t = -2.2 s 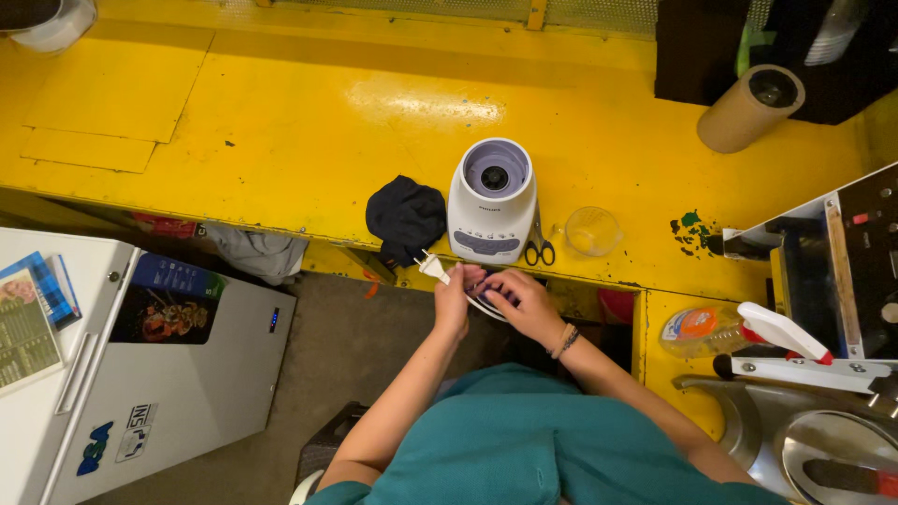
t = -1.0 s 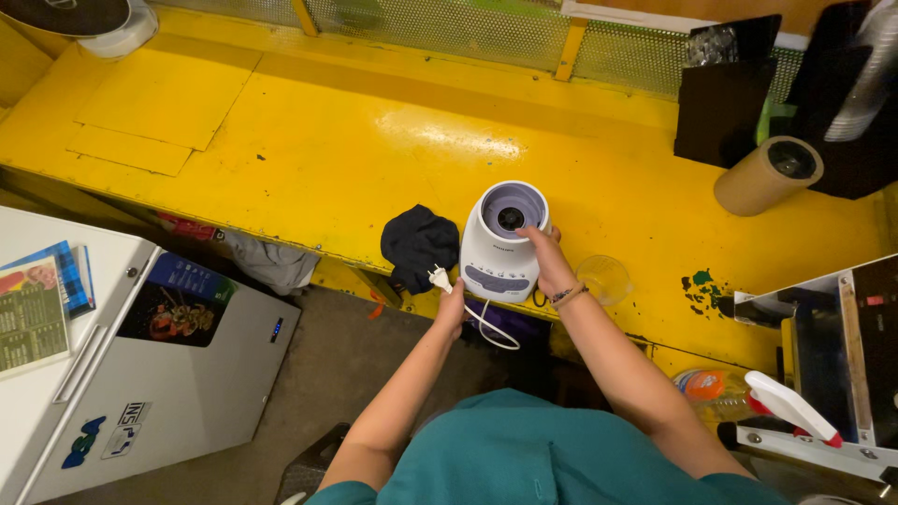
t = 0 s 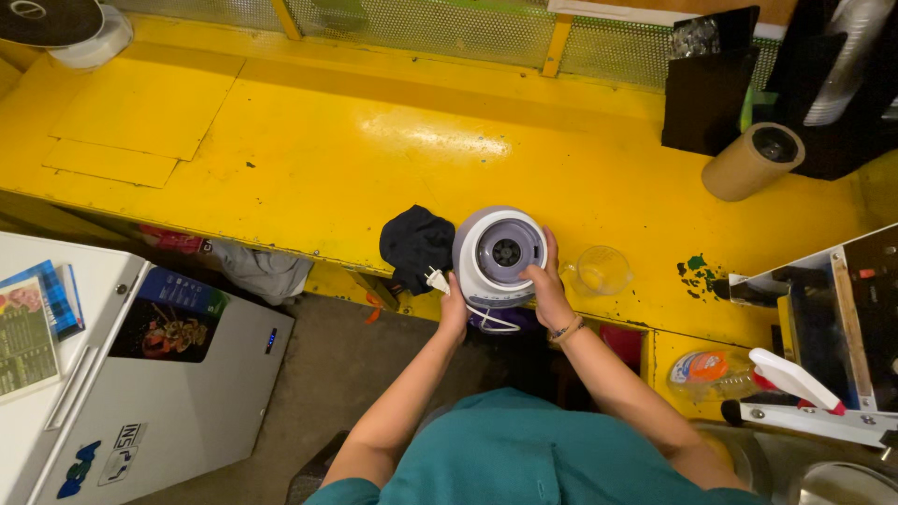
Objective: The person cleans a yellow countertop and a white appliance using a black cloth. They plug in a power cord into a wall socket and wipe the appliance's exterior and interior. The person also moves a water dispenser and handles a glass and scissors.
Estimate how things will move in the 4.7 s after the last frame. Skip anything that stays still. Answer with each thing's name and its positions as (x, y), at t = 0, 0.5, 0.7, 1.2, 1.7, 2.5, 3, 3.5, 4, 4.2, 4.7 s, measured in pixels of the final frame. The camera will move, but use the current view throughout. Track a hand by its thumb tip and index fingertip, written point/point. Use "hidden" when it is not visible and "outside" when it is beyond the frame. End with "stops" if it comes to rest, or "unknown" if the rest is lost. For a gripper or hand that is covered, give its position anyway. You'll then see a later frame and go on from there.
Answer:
white blender base with cord: (500, 260) (498, 310) (511, 329) (589, 390) outside outside outside outside outside stops
left hand: (451, 272)/(473, 284) (447, 325)/(467, 334) (457, 338)/(475, 344) (521, 363)/(532, 362) (612, 450)/(620, 455) outside outside outside outside outside outside
right hand: (526, 270)/(543, 228) (521, 343)/(543, 290) (533, 367)/(557, 314) (612, 436)/(647, 401) outside outside outside outside outside outside outside

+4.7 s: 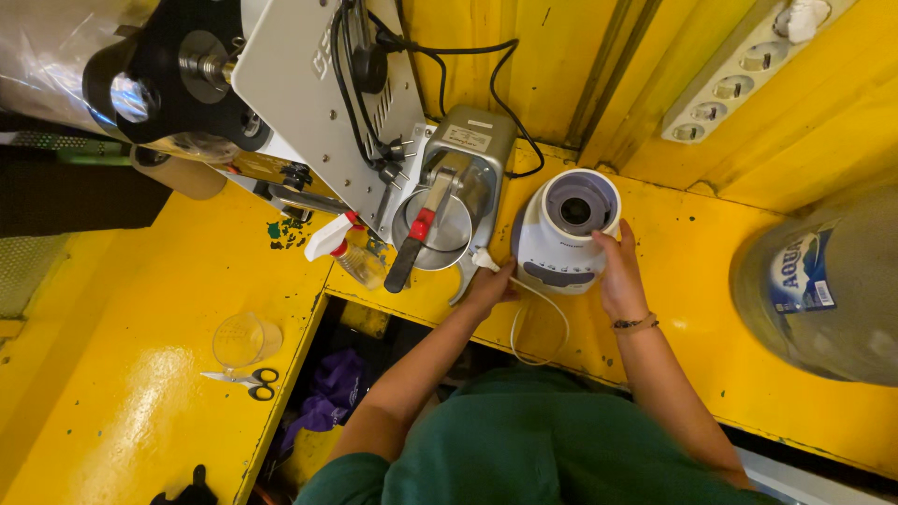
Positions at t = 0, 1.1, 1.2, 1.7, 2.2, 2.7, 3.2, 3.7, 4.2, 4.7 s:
black cloth: (185, 495) (185, 495) (185, 495) (185, 495) (185, 495) (185, 495) (195, 501) (253, 465) (362, 396) (424, 384)
left hand: (512, 261)/(512, 267) (480, 293)/(486, 300) (471, 295)/(476, 302) (387, 327)/(408, 329) (288, 433)/(309, 421) outside outside outside outside/(240, 485) (280, 473)/(317, 434)
right hand: (599, 236)/(617, 219) (499, 285)/(536, 237) (479, 299)/(511, 247) (386, 362)/(380, 305) (303, 461)/(269, 413) outside/(240, 488) outside/(258, 470) outside/(266, 460) (348, 444)/(327, 436) (416, 387)/(396, 375)

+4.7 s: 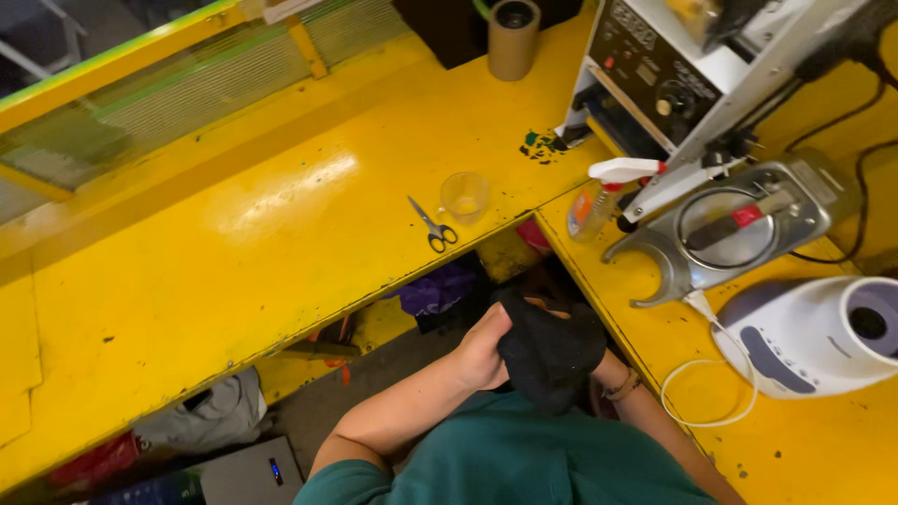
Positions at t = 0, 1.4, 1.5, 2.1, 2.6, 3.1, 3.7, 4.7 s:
black cloth: (550, 351) (817, 421) (801, 411) (762, 422) (842, 421) (858, 424) (860, 417) (882, 427)
left hand: (506, 308)/(547, 308) (771, 325)/(769, 332) (761, 324)/(757, 327) (778, 328)/(790, 311) outside outside outside outside
right hand: (548, 347)/(540, 324) outside (876, 469)/(887, 446) (818, 447)/(824, 423) outside (836, 413)/(887, 402) outside outside

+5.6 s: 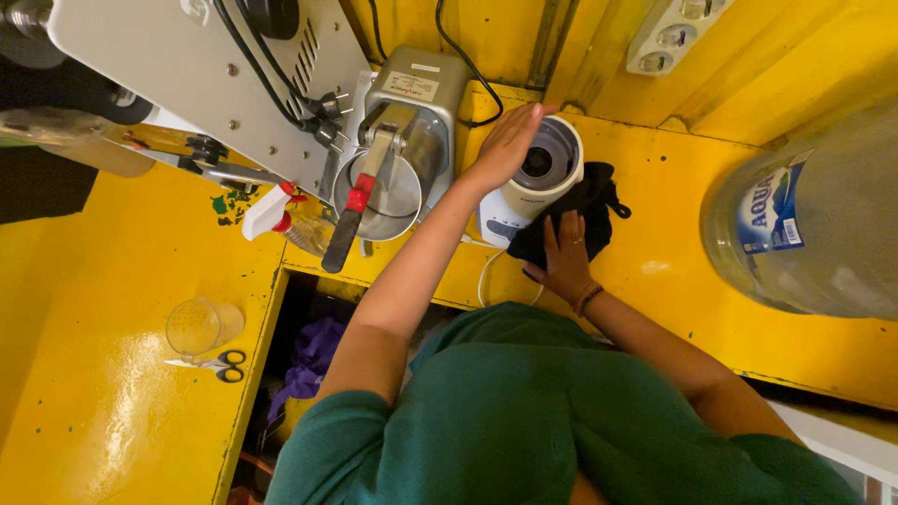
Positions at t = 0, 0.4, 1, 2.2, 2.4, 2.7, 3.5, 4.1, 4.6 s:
black cloth: (575, 215) (573, 215) (544, 231) (563, 230) (558, 227) (548, 230) (549, 235) (583, 229) (583, 183)
left hand: (536, 109)/(552, 109) (540, 113)/(554, 110) (539, 122)/(547, 114) (547, 129)/(552, 113) (548, 129)/(553, 114) (546, 126)/(554, 115) (552, 116)/(558, 110) (554, 118)/(558, 99) (550, 111)/(532, 78)
right hand: (525, 262)/(549, 218) (533, 264)/(526, 227) (468, 248)/(457, 207) (544, 269)/(528, 240) (530, 261)/(515, 231) (493, 237)/(482, 206) (525, 261)/(505, 227) (593, 213)/(602, 173) (588, 130)/(568, 109)

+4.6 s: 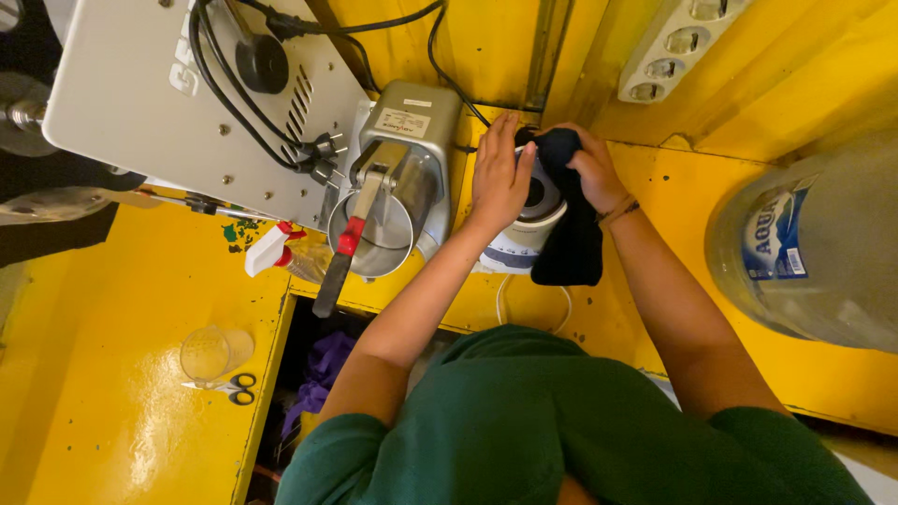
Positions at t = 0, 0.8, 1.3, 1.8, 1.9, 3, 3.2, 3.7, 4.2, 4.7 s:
black cloth: (570, 213) (576, 213) (582, 225) (576, 215) (577, 210) (493, 152) (471, 171) (474, 170) (475, 171) (464, 186)
left hand: (531, 146)/(513, 114) (528, 148)/(514, 121) (520, 149)/(507, 122) (509, 171)/(497, 143) (512, 177)/(500, 149) (535, 262)/(543, 230) (536, 262)/(543, 231) (532, 263)/(546, 230) (534, 266)/(539, 244) (528, 257)/(546, 226)
right hand: (572, 161)/(552, 140) (563, 149)/(549, 146) (587, 194)/(577, 197) (573, 155)/(560, 157) (562, 149)/(547, 150) (467, 204)/(462, 209) (477, 221)/(466, 234) (489, 159)/(480, 165) (477, 245)/(475, 239) (477, 177)/(482, 177)

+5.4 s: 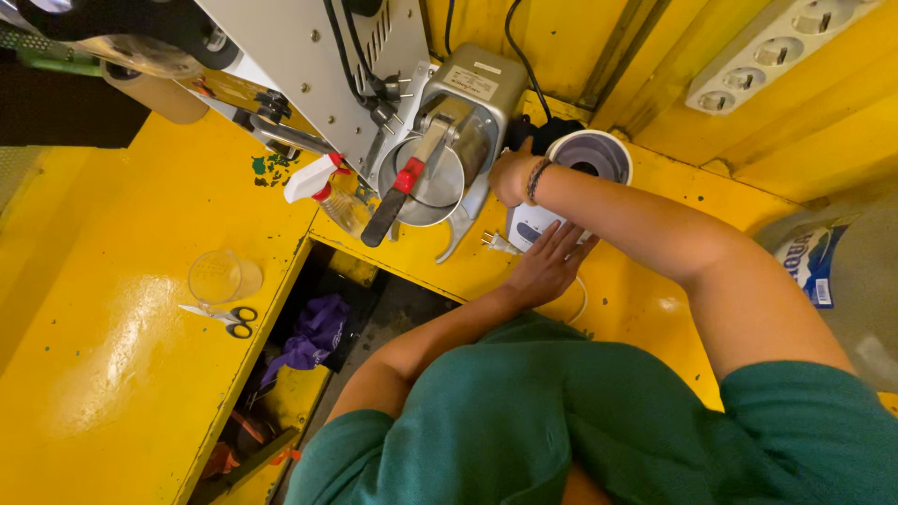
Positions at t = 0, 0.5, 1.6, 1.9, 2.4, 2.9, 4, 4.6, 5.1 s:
black cloth: (533, 137) (514, 162) (601, 130) (634, 168) (631, 222) (631, 212) (592, 258) (653, 260) (690, 269)
left hand: (574, 264)/(594, 233) (573, 259)/(593, 230) (573, 233)/(588, 202) (568, 218)/(582, 191) (572, 211)/(583, 188) (569, 194)/(579, 169) (571, 192)/(574, 173) (573, 204)/(579, 186) (666, 305)/(673, 238)
right hand: (513, 194)/(509, 183) (526, 175)/(514, 176) (641, 170)/(630, 147) (638, 217)/(639, 187) (581, 281)/(595, 253) (628, 226)/(649, 200) (526, 286)/(523, 259) (631, 284)/(633, 266) (728, 272)/(740, 248)

